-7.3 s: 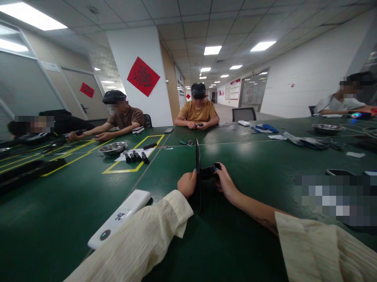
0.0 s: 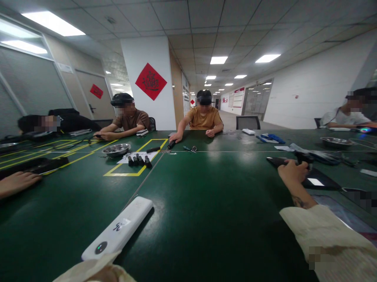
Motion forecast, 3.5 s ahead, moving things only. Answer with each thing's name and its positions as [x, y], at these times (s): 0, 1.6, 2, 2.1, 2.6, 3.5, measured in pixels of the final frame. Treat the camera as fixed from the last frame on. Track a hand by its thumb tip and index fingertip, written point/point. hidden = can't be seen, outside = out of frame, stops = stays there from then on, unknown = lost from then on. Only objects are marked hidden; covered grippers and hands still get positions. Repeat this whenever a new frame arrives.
glossy black curved panel: [311, 176] [303, 172] [303, 172] [303, 172] [309, 175] [278, 158]
black latch mechanism with metal plate: [303, 160] [241, 146] [194, 185] [192, 191] stops
right hand: [282, 165]/[285, 162] [244, 155]/[240, 150] [206, 196]/[196, 193] [209, 200]/[199, 206] [272, 161]/[284, 153] [261, 159]/[273, 154]

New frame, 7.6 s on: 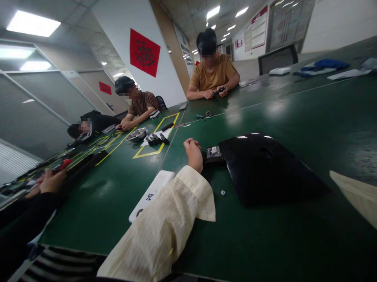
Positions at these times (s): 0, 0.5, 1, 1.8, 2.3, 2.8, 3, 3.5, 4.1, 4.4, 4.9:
glossy black curved panel: [268, 168] [268, 168] [268, 168] [268, 168] [268, 168] [265, 169] [265, 169] [242, 138] [234, 148] stops
black latch mechanism with metal plate: [214, 155] [214, 155] [214, 155] [240, 142] [257, 139] [258, 141] [256, 142] [262, 129] [255, 145] [254, 145] [251, 146]
left hand: [193, 143]/[192, 140] [194, 143]/[193, 140] [192, 142]/[190, 140] [222, 152]/[208, 164] [227, 196]/[214, 195] [227, 168]/[220, 172] [215, 141]/[213, 152] [204, 138]/[207, 147] [219, 144]/[222, 149] [221, 145]/[222, 149] [223, 145]/[224, 155]

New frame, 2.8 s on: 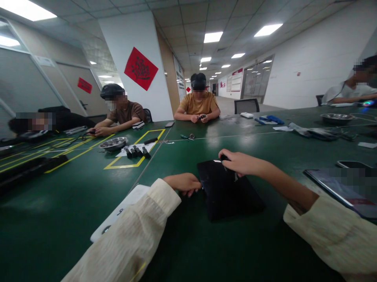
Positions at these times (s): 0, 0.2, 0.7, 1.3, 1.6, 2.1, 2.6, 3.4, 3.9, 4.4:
glossy black curved panel: [229, 190] [230, 190] [217, 163] [210, 171] [210, 171] [209, 172] [203, 172] [202, 172] [202, 173] [199, 174]
black latch mechanism with metal plate: [229, 168] [228, 168] [232, 158] [227, 170] [226, 170] [224, 171] [217, 170] stops
left hand: [202, 188]/[197, 191] [195, 162]/[193, 173] [187, 159]/[188, 167] [198, 166]/[201, 170] [200, 167]/[201, 171] [202, 167]/[201, 177] stops
right hand: [224, 163]/[220, 160] [221, 163]/[217, 162] [233, 151]/[225, 148] [222, 164]/[215, 160] [222, 164]/[216, 159] [222, 165]/[216, 161] [220, 163]/[217, 162] [221, 162]/[215, 160] [222, 161]/[219, 156] [221, 163]/[217, 161]

